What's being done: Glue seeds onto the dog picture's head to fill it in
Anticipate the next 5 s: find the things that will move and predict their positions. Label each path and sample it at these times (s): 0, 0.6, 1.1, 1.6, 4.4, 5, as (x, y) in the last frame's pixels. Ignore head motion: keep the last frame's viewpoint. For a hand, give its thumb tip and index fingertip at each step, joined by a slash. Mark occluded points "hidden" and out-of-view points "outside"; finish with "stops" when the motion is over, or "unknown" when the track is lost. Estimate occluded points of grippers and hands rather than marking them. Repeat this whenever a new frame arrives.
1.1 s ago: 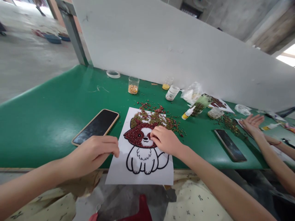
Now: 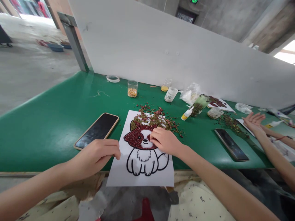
right hand: (151, 140)/(152, 141) (154, 139)/(151, 141) (154, 141)/(152, 143) (155, 140)/(152, 141) (162, 130)/(158, 129) (162, 114)/(156, 109)

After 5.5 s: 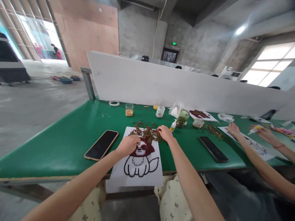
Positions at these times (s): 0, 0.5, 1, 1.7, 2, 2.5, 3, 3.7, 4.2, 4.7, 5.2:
small red seed: hidden hidden hidden hidden hidden hidden hidden (158, 127) (142, 148) stops
left hand: (133, 143)/(138, 147) (126, 136)/(130, 139) (129, 139)/(133, 141) stops
right hand: (159, 131)/(156, 132) (160, 126)/(158, 127) (161, 127)/(160, 127) (162, 130)/(161, 131) (162, 130)/(162, 132) (162, 129)/(160, 127) (163, 129)/(162, 130) (159, 129)/(158, 130) (143, 152)/(143, 152) stops

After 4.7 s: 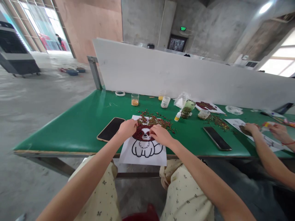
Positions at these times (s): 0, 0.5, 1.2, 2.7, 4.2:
right hand: (150, 135)/(151, 135) (149, 136)/(150, 137) (149, 136)/(150, 137) (150, 135)/(151, 136) (179, 126)/(176, 125)

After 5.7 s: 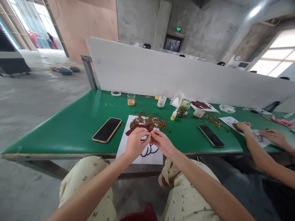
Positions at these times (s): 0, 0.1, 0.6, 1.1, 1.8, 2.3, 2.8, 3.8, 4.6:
left hand: (150, 135)/(151, 138) (149, 135)/(150, 138) (148, 133)/(149, 136) (126, 118)/(128, 121) (123, 120)/(121, 124) (123, 119)/(124, 120) stops
right hand: (152, 133)/(152, 136) (152, 133)/(152, 136) (152, 133)/(152, 136) (166, 121)/(164, 123) (168, 124)/(163, 122) (164, 128)/(163, 127) (165, 121)/(164, 121) (163, 139)/(163, 137) (166, 131)/(165, 129)

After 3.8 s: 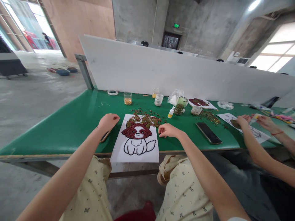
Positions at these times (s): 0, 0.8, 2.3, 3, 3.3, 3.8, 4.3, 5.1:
small red seed: hidden hidden (151, 116) (141, 132) stops
right hand: (159, 137)/(160, 135) (163, 129)/(161, 127) (152, 117)/(152, 118) (143, 134)/(143, 135) stops

